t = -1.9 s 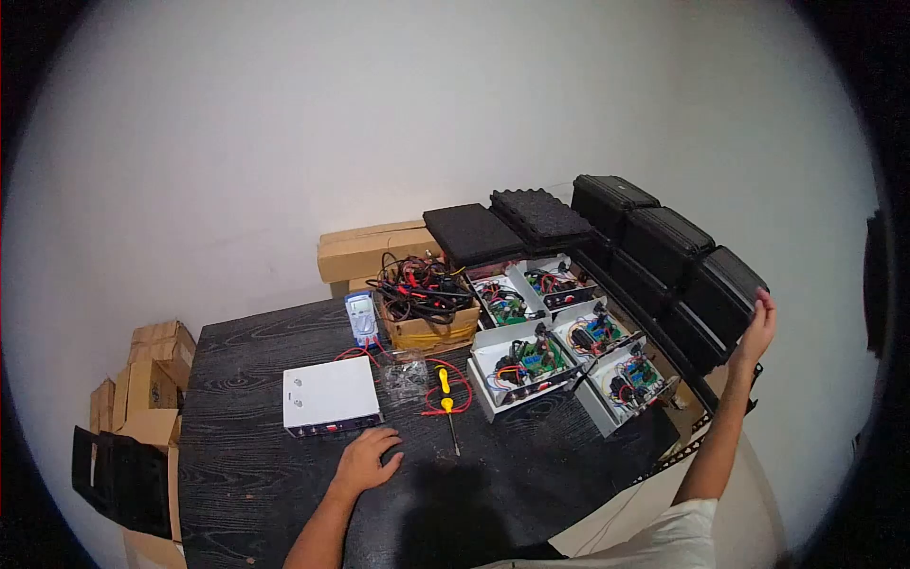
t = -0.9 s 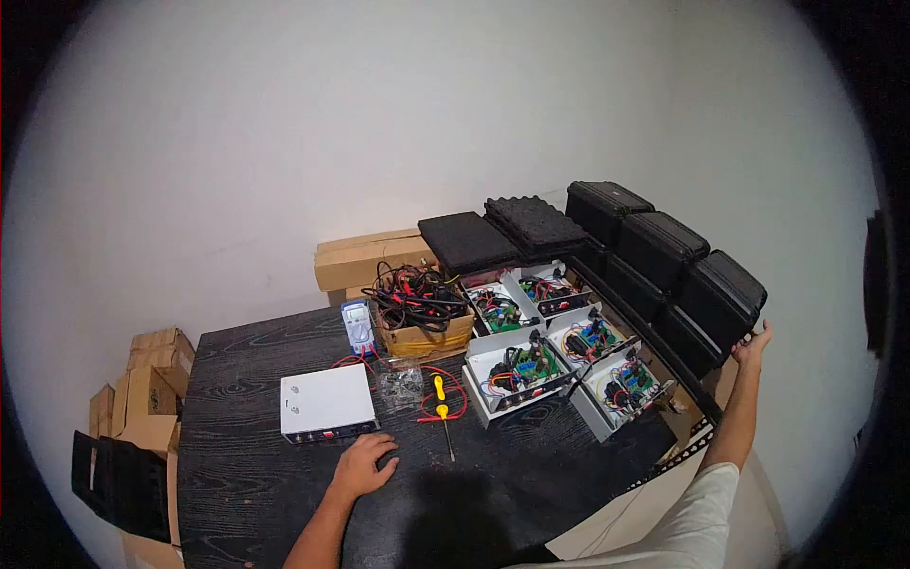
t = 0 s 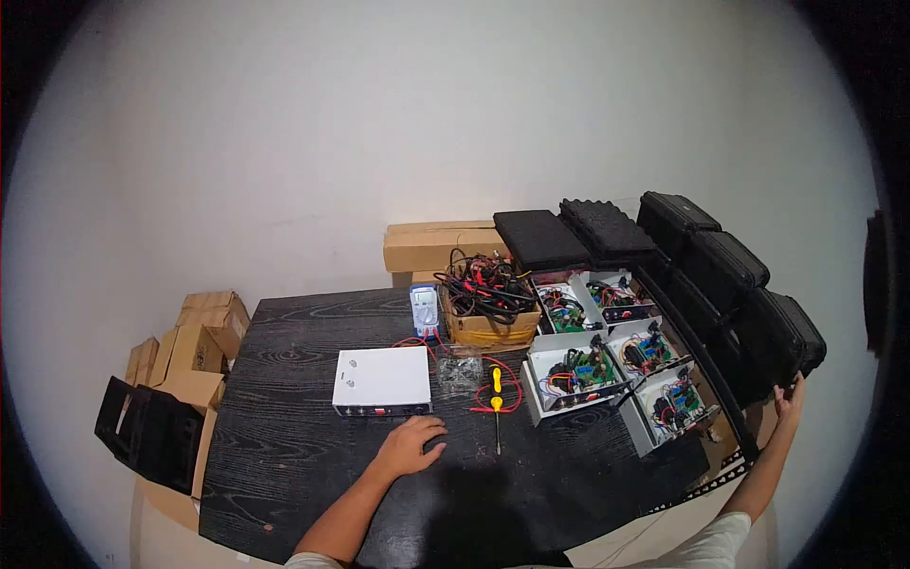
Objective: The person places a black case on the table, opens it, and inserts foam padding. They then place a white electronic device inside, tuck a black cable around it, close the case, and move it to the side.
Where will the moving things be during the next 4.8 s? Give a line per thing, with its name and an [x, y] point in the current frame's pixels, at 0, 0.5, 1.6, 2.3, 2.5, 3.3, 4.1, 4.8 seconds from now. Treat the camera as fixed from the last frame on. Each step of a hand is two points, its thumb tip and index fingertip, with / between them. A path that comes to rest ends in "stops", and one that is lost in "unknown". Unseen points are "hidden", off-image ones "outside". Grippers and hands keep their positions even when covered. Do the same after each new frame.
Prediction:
black hard case: [778, 339] [794, 326] [570, 466] [528, 489] [530, 492] [439, 495] [435, 457] [434, 455]
left hand: [441, 447]/[444, 432] [457, 459]/[464, 439] [477, 443]/[484, 425] [458, 448]/[474, 438] [461, 446]/[474, 438] [395, 562]/[385, 500] [388, 513]/[374, 463] [352, 437]/[347, 413]
right hand: [797, 368]/[789, 368] [793, 388]/[788, 378] [566, 536]/[567, 523] [585, 561]/[580, 546] [604, 535]/[618, 494] [504, 555]/[500, 500] [489, 513]/[500, 463] [481, 515]/[470, 481]

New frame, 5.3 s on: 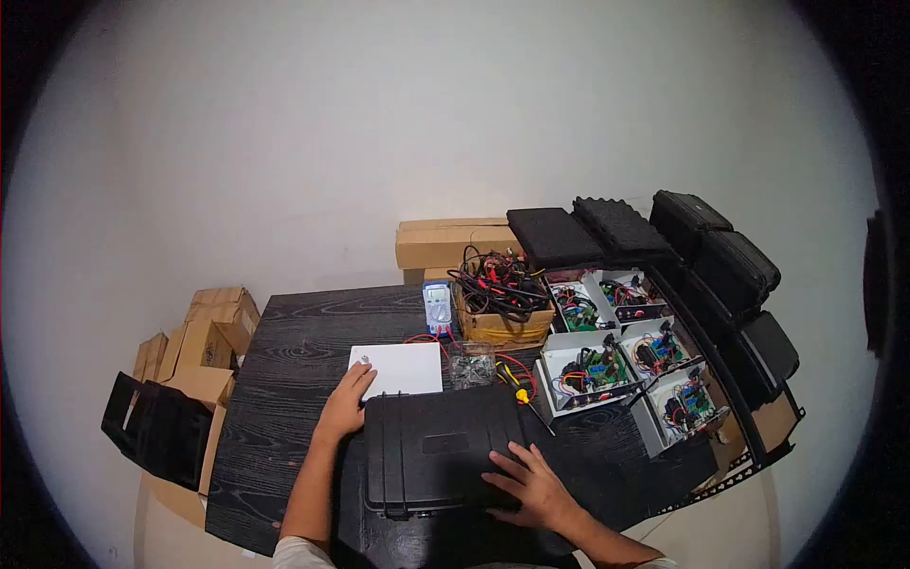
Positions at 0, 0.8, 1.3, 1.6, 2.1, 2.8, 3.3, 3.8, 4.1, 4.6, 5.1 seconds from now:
black hard case: [445, 451] [445, 452] [445, 452] [445, 452] [450, 441] [439, 404] [437, 395] [438, 391] stops
flat black foam sheet: [555, 235] [555, 235] [555, 235] [555, 235] [555, 235] [555, 235] [555, 235] [552, 232] [552, 228] [545, 186] [446, 437]
white electronic device: [395, 371] [353, 350] stops
left hand: [374, 401]/[375, 373] [376, 511]/[374, 454] [402, 517]/[377, 482] [399, 524]/[377, 479] [373, 415]/[366, 402] [362, 355]/[367, 343] [368, 366]/[363, 342] [369, 366]/[363, 345] [370, 367]/[364, 346] [377, 363]/[366, 347] [363, 357]/[370, 346]
right hand: [491, 514]/[482, 477] [502, 495]/[476, 472] [497, 502]/[473, 470] [501, 529]/[476, 480] [546, 453]/[533, 420] [584, 398]/[581, 384] [555, 260]/[559, 243] [554, 258]/[557, 248] [556, 247]/[558, 243] [607, 213]/[603, 202] [533, 452]/[527, 450]

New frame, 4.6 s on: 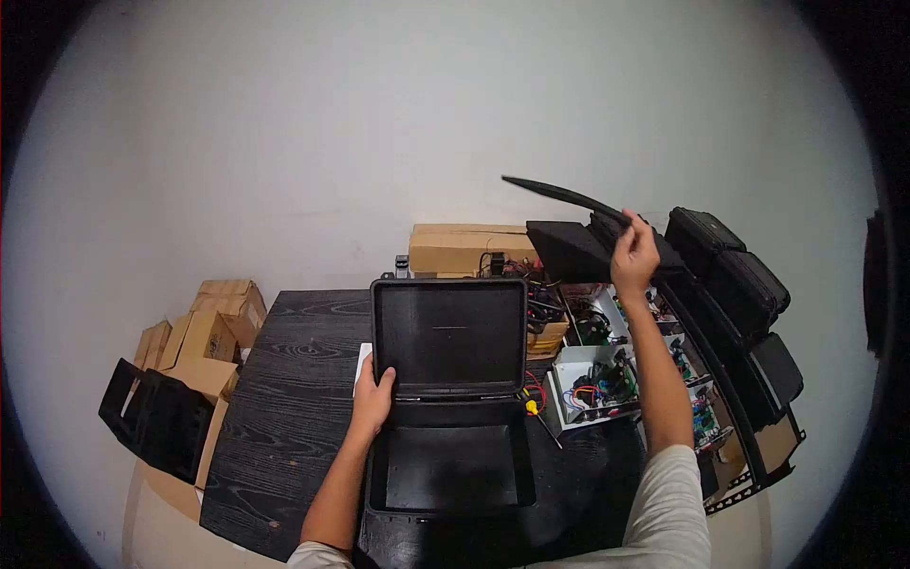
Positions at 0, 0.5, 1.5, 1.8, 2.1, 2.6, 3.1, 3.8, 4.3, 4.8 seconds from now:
flat black foam sheet: [572, 198] [460, 448] [447, 464] stops
egg-crate foam sheet: [647, 242] [647, 242] [647, 242] [647, 242] [647, 242] [636, 235] [652, 201] [451, 339] stops
left hand: [389, 367]/[378, 351] [375, 361]/[382, 350] [384, 365]/[384, 350] [383, 364]/[383, 349] [383, 365]/[383, 351] [384, 365]/[384, 349] [384, 365]/[384, 349] [366, 359]/[377, 348] [388, 368]/[373, 348] [391, 375]/[387, 359]
right hand: [629, 229]/[626, 217] [544, 466]/[538, 464] [481, 489]/[465, 466] [518, 388]/[519, 374] [628, 253]/[635, 243] [645, 258]/[645, 247] [663, 241]/[667, 226] [509, 399]/[509, 383] [499, 407]/[497, 393] [497, 408]/[495, 395]

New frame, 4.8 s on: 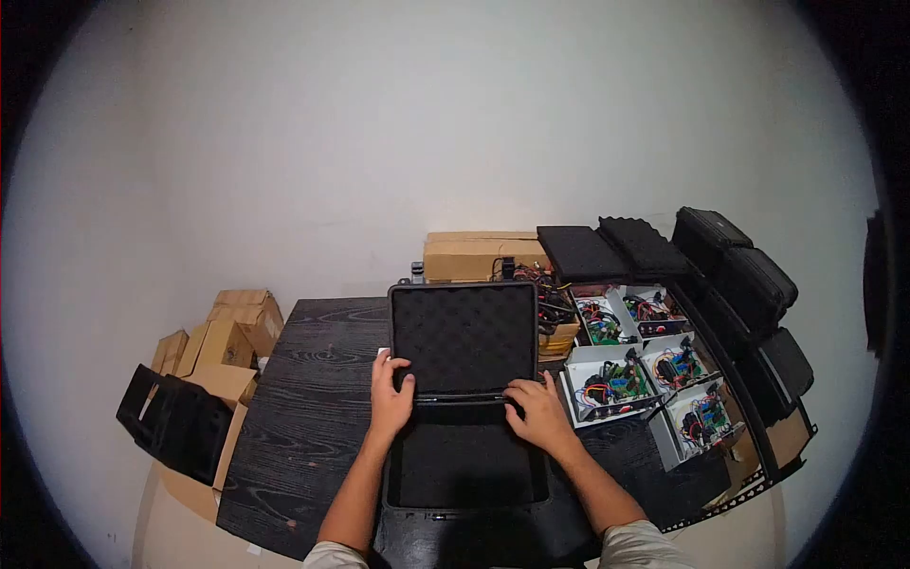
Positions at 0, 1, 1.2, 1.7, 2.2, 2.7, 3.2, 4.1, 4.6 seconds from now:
black foam frame insert: [171, 417] [159, 409] [151, 398] [309, 339] [477, 452] [470, 445] [467, 446] stops
left hand: [408, 377]/[405, 362] [171, 442]/[152, 421] [157, 426]/[145, 407] [231, 404]/[244, 380] [373, 433]/[400, 420] [380, 425]/[408, 416] [400, 425]/[419, 402] [426, 447]/[418, 404] [408, 423]/[417, 401]
right hand: [510, 407]/[509, 394] [513, 405]/[510, 395] [512, 405]/[510, 396] [515, 405]/[513, 396] [537, 382]/[529, 376] [521, 412]/[518, 382] [529, 406]/[525, 381] [520, 414]/[513, 399] [501, 430]/[499, 418]

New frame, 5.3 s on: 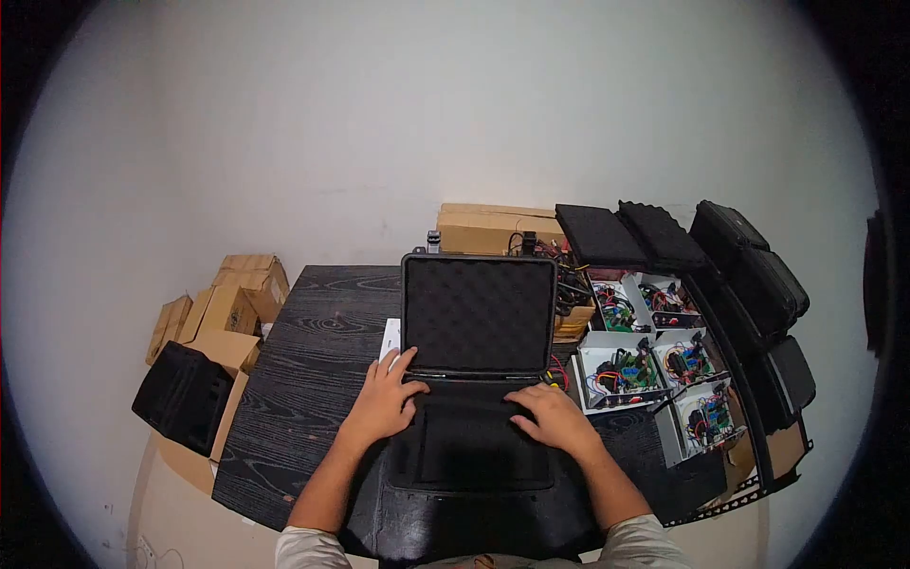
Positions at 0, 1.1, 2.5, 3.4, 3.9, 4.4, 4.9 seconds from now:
white electronic device: [391, 340] [391, 340] [391, 340] [394, 344] [339, 342] [447, 388] [530, 405]
left hand: [409, 403]/[424, 388] [448, 424]/[453, 405] [383, 370]/[384, 341] [399, 379]/[393, 348] [313, 387]/[294, 357] [374, 451]/[354, 403] [457, 458]/[462, 414]
right hand: [514, 417]/[512, 397] [489, 432]/[492, 412] [503, 416]/[502, 399] [507, 412]/[511, 398] [509, 411]/[511, 395] [521, 419]/[534, 355] [512, 465]/[500, 379]

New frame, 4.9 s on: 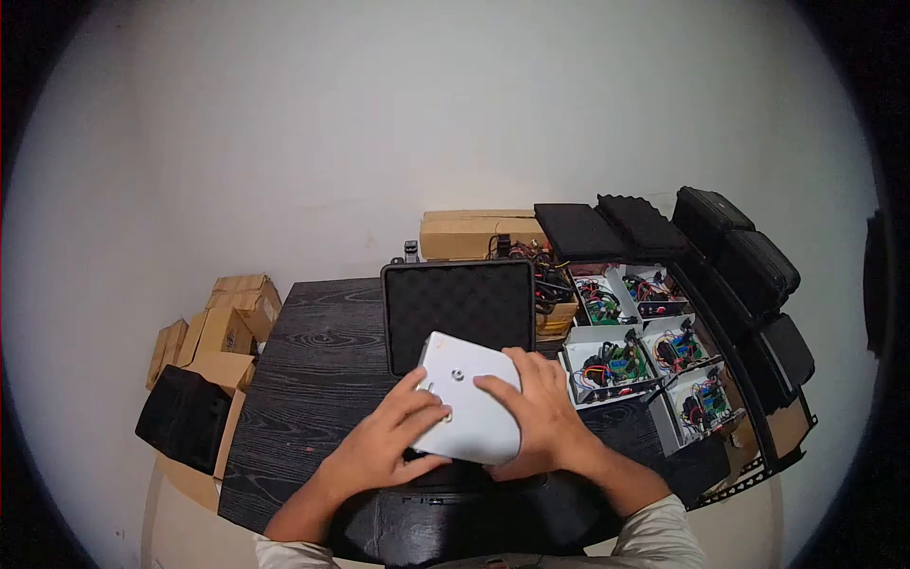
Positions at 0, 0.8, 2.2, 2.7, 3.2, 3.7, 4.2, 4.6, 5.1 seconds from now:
white electronic device: [466, 400] [481, 441] [466, 446] stops
left hand: [441, 457]/[442, 415] [406, 436]/[409, 418] [431, 457]/[424, 420] [443, 504]/[434, 424] [443, 502]/[435, 427] [443, 502]/[436, 426] [448, 436]/[432, 399] [440, 427]/[433, 399] [433, 421]/[424, 393]
right hand: [497, 462]/[477, 380] [510, 457]/[462, 412] [482, 471]/[463, 429] [498, 420]/[501, 394] [499, 411]/[504, 393] [493, 414]/[495, 397] [497, 407]/[499, 397] [496, 398]/[499, 393] [505, 354]/[505, 353]

